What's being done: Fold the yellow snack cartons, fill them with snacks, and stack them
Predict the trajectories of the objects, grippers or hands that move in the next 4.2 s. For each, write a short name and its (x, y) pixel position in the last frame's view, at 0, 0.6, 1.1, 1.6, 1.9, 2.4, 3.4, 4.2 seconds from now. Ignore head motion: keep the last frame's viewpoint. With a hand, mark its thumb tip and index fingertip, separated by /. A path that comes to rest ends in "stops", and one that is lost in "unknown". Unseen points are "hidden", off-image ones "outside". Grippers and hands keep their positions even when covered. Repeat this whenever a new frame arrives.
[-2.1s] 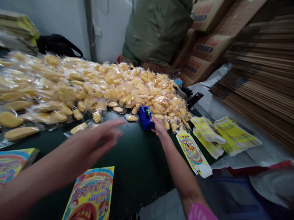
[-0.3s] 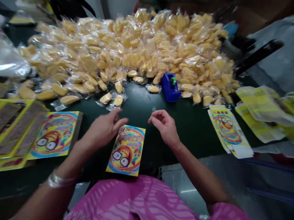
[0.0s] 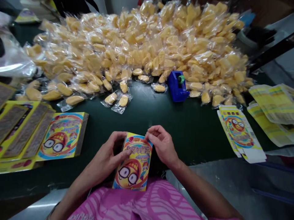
yellow cartoon snack carton: (134, 163) (125, 160) (124, 161) (125, 162) (127, 154) (129, 154) (119, 159) (55, 137)
small strip of clear tape: (149, 130) (135, 140) hidden hidden hidden hidden hidden hidden
left hand: (134, 145)/(129, 136) (137, 144)/(140, 134) (130, 149)/(134, 134) (127, 153)/(132, 135) (132, 146)/(133, 132) (135, 141)/(134, 127) (97, 147)/(97, 133) (62, 185)/(79, 177)
right hand: (146, 133)/(148, 130) (143, 155)/(151, 154) (143, 152)/(153, 144) (142, 151)/(137, 145) (147, 128)/(143, 132) (141, 126)/(146, 133) (126, 147)/(127, 142) (74, 145)/(74, 128)

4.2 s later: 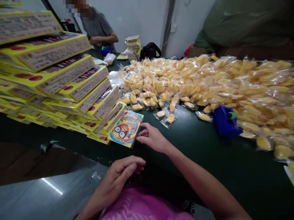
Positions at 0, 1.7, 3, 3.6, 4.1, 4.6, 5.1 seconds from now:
yellow cartoon snack carton: (126, 128) (126, 130) (142, 146) (168, 146) (142, 142) (137, 152) (137, 152)
yellow cartoon snack carton: (126, 127) (126, 127) (126, 127) (133, 129) (112, 140) (150, 140) (146, 134)
right hand: (140, 138)/(140, 126) (138, 116)/(140, 111) (160, 157)/(150, 158) (179, 162)/(170, 160) (150, 157)/(146, 149) (161, 143)/(164, 136) (158, 139)/(160, 139)

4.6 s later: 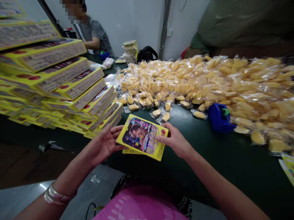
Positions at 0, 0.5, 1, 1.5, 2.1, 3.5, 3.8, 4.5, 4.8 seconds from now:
yellow cartoon snack carton: (132, 152) (132, 152) (125, 144) (138, 143) (138, 143) (138, 143) (138, 143) hidden hidden
yellow cartoon snack carton: (143, 137) (140, 132) (123, 128) (125, 126) stops
flat unfolded snack carton: (289, 166) (289, 166) (289, 166) (289, 166) (289, 166) (289, 166) (289, 166) outside outside
left hand: (116, 123)/(126, 128) (111, 138)/(110, 133) (117, 139)/(117, 130) (155, 149)/(160, 143) (174, 164)/(175, 151) (177, 161)/(177, 156) (179, 160)/(180, 156) (194, 128)/(192, 126) (190, 126)/(190, 124)
right hand: (153, 139)/(157, 132) (151, 136)/(155, 136) (126, 134)/(132, 129) (167, 142)/(165, 138) outside outside (275, 207)/outside outside outside

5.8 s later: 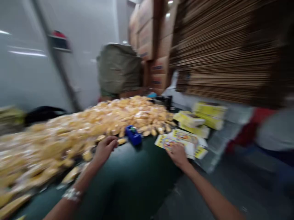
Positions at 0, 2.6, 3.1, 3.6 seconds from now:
black thermos bottle: (169, 103) hidden (117, 154) outside
black and silver thermos lid: (170, 97) hidden (118, 133) outside

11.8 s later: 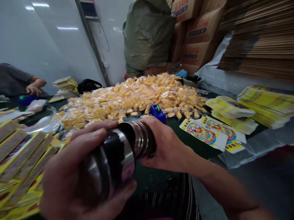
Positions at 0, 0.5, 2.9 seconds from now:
black thermos bottle: (143, 139) (139, 147) hidden
right hand: (140, 152)/(137, 126) (132, 170)/(128, 136) unknown

